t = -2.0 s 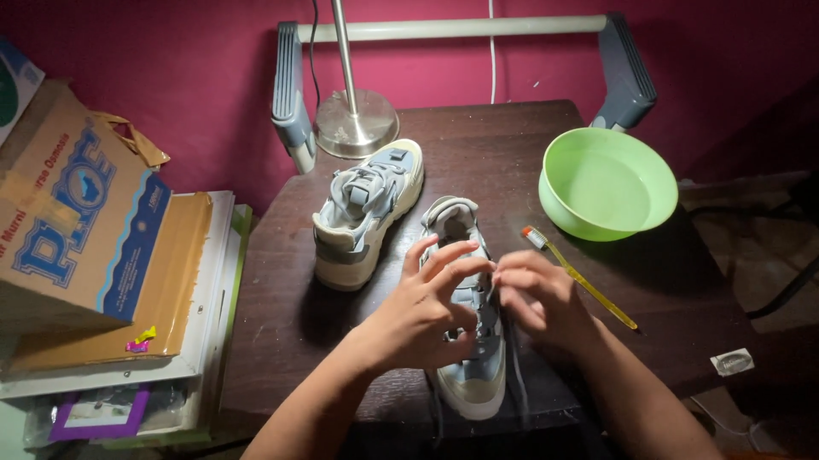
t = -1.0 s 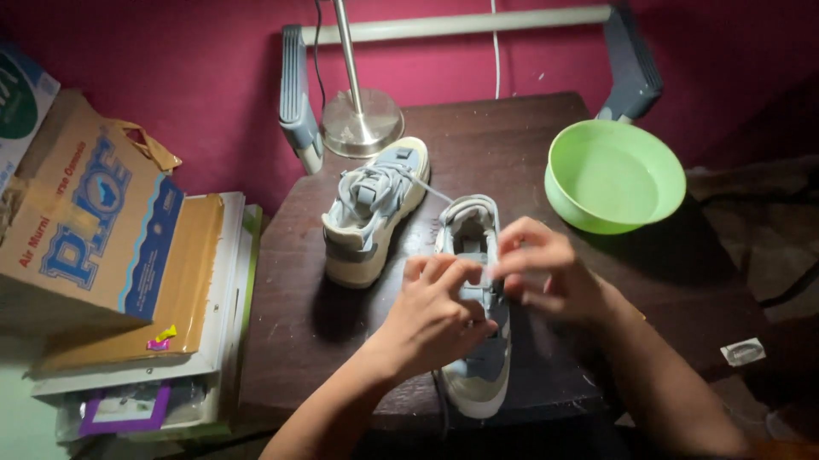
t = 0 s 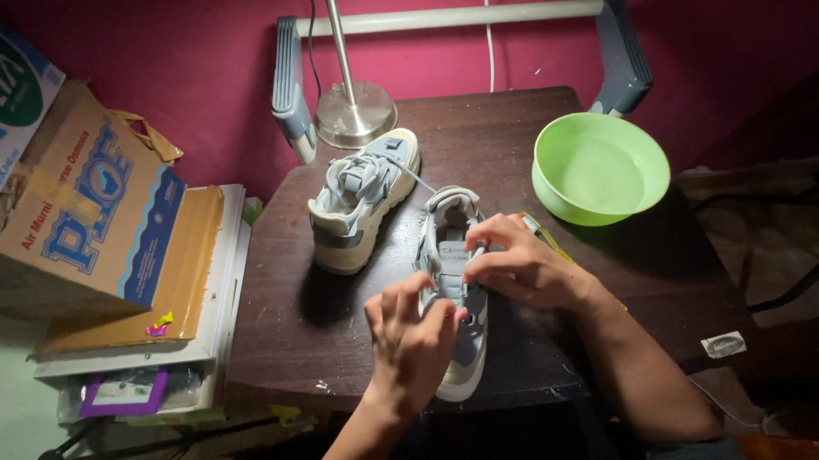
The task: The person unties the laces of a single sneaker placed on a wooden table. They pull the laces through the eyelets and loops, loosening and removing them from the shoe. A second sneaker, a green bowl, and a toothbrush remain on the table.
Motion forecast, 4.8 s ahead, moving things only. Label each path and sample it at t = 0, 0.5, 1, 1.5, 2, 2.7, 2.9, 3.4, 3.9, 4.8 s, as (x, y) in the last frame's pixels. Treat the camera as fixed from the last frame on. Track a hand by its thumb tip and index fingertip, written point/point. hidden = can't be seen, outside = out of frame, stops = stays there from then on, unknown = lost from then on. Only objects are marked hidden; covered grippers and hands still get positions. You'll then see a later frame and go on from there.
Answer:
gray shoelace: (450, 310) (451, 322) (458, 328) (462, 311) (461, 312) (466, 320) (464, 316) (443, 326) (462, 311) (442, 338)
left hand: (463, 310)/(446, 315) (491, 329)/(458, 314) (481, 357)/(465, 360) (480, 318)/(470, 319) (487, 311)/(469, 315) (491, 314)/(468, 313) (469, 310)/(454, 315) (427, 364)/(413, 353) (472, 313)/(459, 319) (438, 376)/(432, 378)
right hand: (479, 277)/(470, 283) (477, 272)/(471, 278) (478, 271)/(473, 279) (495, 279)/(477, 281) (497, 294)/(476, 284) (507, 292)/(477, 282) (505, 294)/(475, 284) (505, 291)/(474, 282) (498, 251)/(478, 252) (499, 260)/(483, 269)

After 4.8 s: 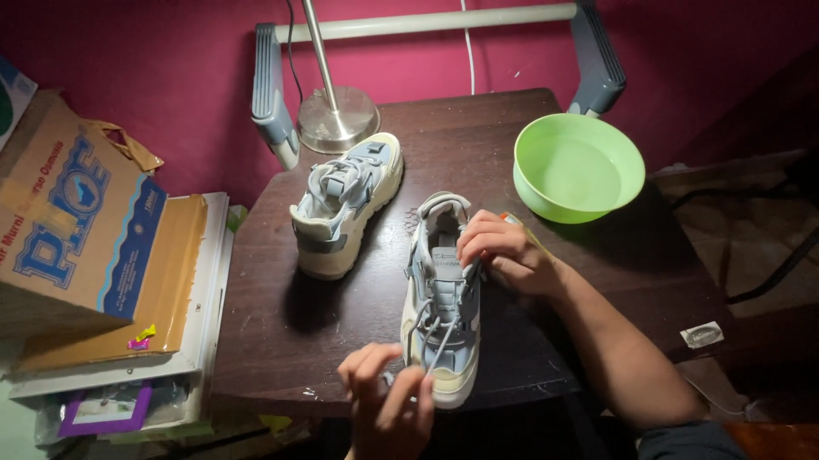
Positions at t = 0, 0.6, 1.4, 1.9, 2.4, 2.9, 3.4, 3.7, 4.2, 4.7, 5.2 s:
blue and cream sneaker: (443, 296) (446, 296) (456, 287) (468, 267) (456, 266) stops
gray shoelace: (429, 337) (436, 318) (455, 319) (474, 298) (460, 301) (455, 299) (454, 307) (454, 307) (461, 314) stops
left hand: (425, 376)/(420, 378) (455, 326)/(452, 329) (429, 275)/(457, 254) (464, 264)/(458, 262) (448, 257)/(443, 256) (441, 256)/(436, 252) (440, 258)/(435, 254) stops
right hand: (481, 258)/(467, 268) (477, 264)/(468, 267) (489, 257)/(465, 247) (475, 278)/(466, 270) (466, 294)/(472, 285) (463, 298)/(476, 297) (459, 317)/(484, 312) (449, 300)/(467, 290) (455, 303)/(475, 294) (453, 301)/(469, 292) (454, 307)/(479, 299)

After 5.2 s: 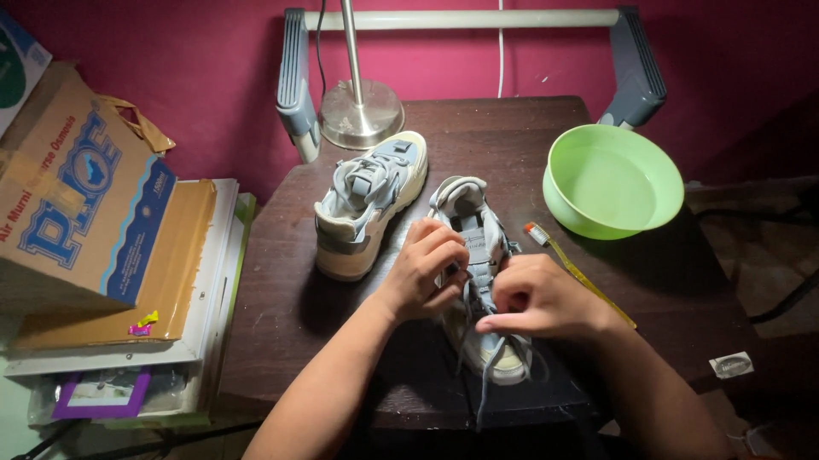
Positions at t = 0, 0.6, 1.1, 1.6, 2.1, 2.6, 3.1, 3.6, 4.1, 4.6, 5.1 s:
gray shoelace: (494, 335) (496, 343) (503, 347) (506, 352) (504, 351) (502, 334) (533, 339) (475, 317) (501, 335) (567, 316) (488, 249)
left hand: (466, 275)/(461, 269) (453, 275)/(446, 274) (455, 275)/(446, 274) (457, 271)/(453, 264) (460, 268)/(454, 263) (459, 264)/(449, 263) (478, 320)/(490, 301) (476, 343)/(474, 324) (439, 432)/(485, 417) (497, 334)/(485, 307) (478, 284)/(461, 292)
right hand: (480, 324)/(507, 317) (486, 323)/(502, 320) (479, 312)/(486, 307) (474, 311)/(487, 308) (475, 310)/(494, 310) (510, 327)/(535, 320) (588, 257)/(603, 260) (513, 265)/(503, 264) (519, 340)/(534, 338) (810, 254)/outside (506, 112)/(496, 97)

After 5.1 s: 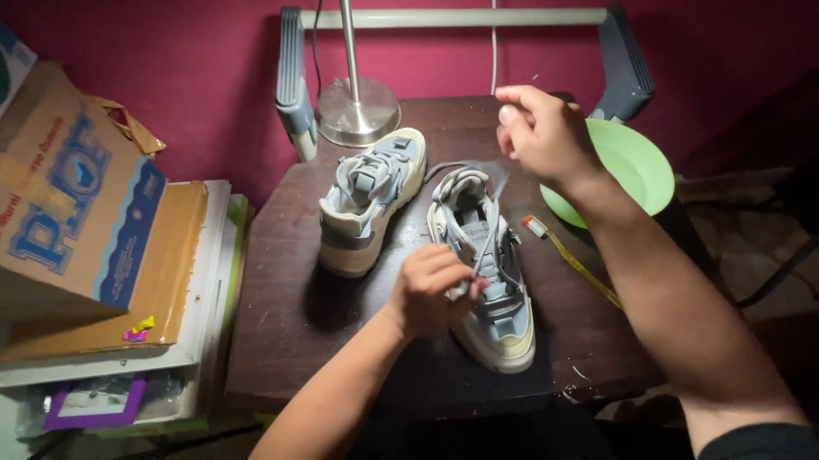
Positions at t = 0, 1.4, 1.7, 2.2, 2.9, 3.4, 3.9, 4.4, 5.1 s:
gray shoelace: (494, 243) (487, 274) (492, 292) (488, 286) (487, 276) (486, 278) (484, 303) (485, 281) (481, 300)
left hand: (485, 277)/(469, 285) (479, 335)/(471, 220) (478, 335)/(473, 221) (469, 304)/(473, 220) (468, 262)/(473, 223) stops
right hand: (507, 109)/(496, 95) (489, 305)/(492, 305) (515, 346)/(517, 343) (483, 335)/(497, 329) (474, 317)/(492, 320) (477, 320)/(493, 328) (508, 394)/(514, 397) (474, 320)/(495, 330) (464, 325)/(488, 336)

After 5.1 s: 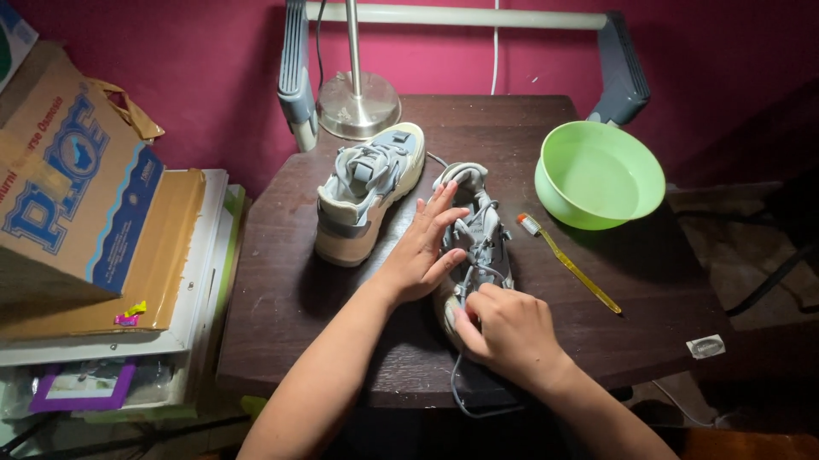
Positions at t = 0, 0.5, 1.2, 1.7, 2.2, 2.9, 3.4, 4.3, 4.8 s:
gray shoelace: (473, 291) (480, 293) (506, 328) (505, 306) (500, 298) (512, 344) (528, 360) (457, 248) (522, 331)
left hand: (463, 252)/(469, 214) (463, 252)/(467, 215) (467, 261)/(463, 218) (469, 263)/(462, 217) (467, 260)/(463, 218) (468, 260)/(465, 216) (468, 262)/(467, 220) (359, 277)/(364, 266) (416, 375)/(413, 403)
right hand: (456, 315)/(479, 326) (495, 357)/(513, 352) (515, 385)/(528, 384) (506, 310)/(520, 323) (504, 313)/(523, 325) (510, 353)/(531, 357) (531, 374)/(546, 388) (511, 264)/(498, 263) (582, 304)/(574, 311)

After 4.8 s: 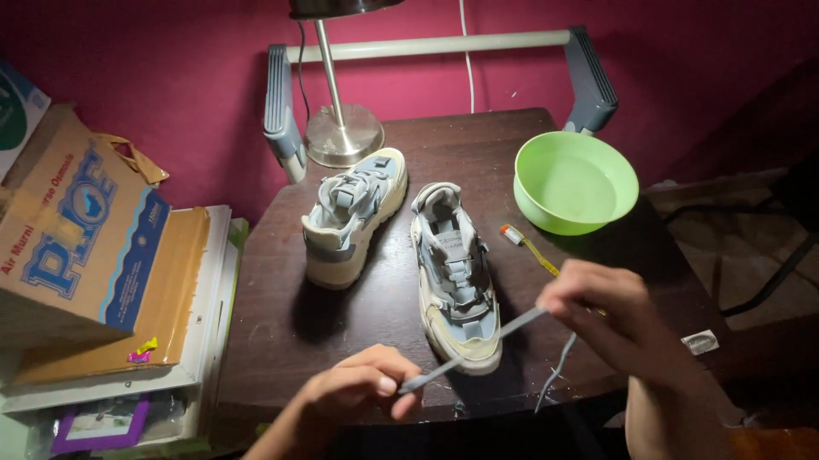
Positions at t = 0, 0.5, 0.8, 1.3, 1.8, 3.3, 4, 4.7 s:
gray shoelace: (493, 337) (476, 371) (396, 344) (383, 322) (374, 320) (420, 379) (399, 347) (341, 310)
left hand: (395, 387)/(396, 415) (410, 390)/(420, 396) (291, 332)/(320, 307) (269, 303)/(305, 299) (281, 321)/(322, 337) (433, 384)/(429, 389) (393, 356)/(395, 333) (365, 244)/(320, 198)
right hand: (546, 308)/(542, 315) (521, 365)/(511, 372) (457, 377)/(460, 376) (462, 374)/(457, 372) (467, 356)/(461, 348) (439, 380)/(429, 367) (412, 349)/(401, 328) (463, 208)/(463, 158)

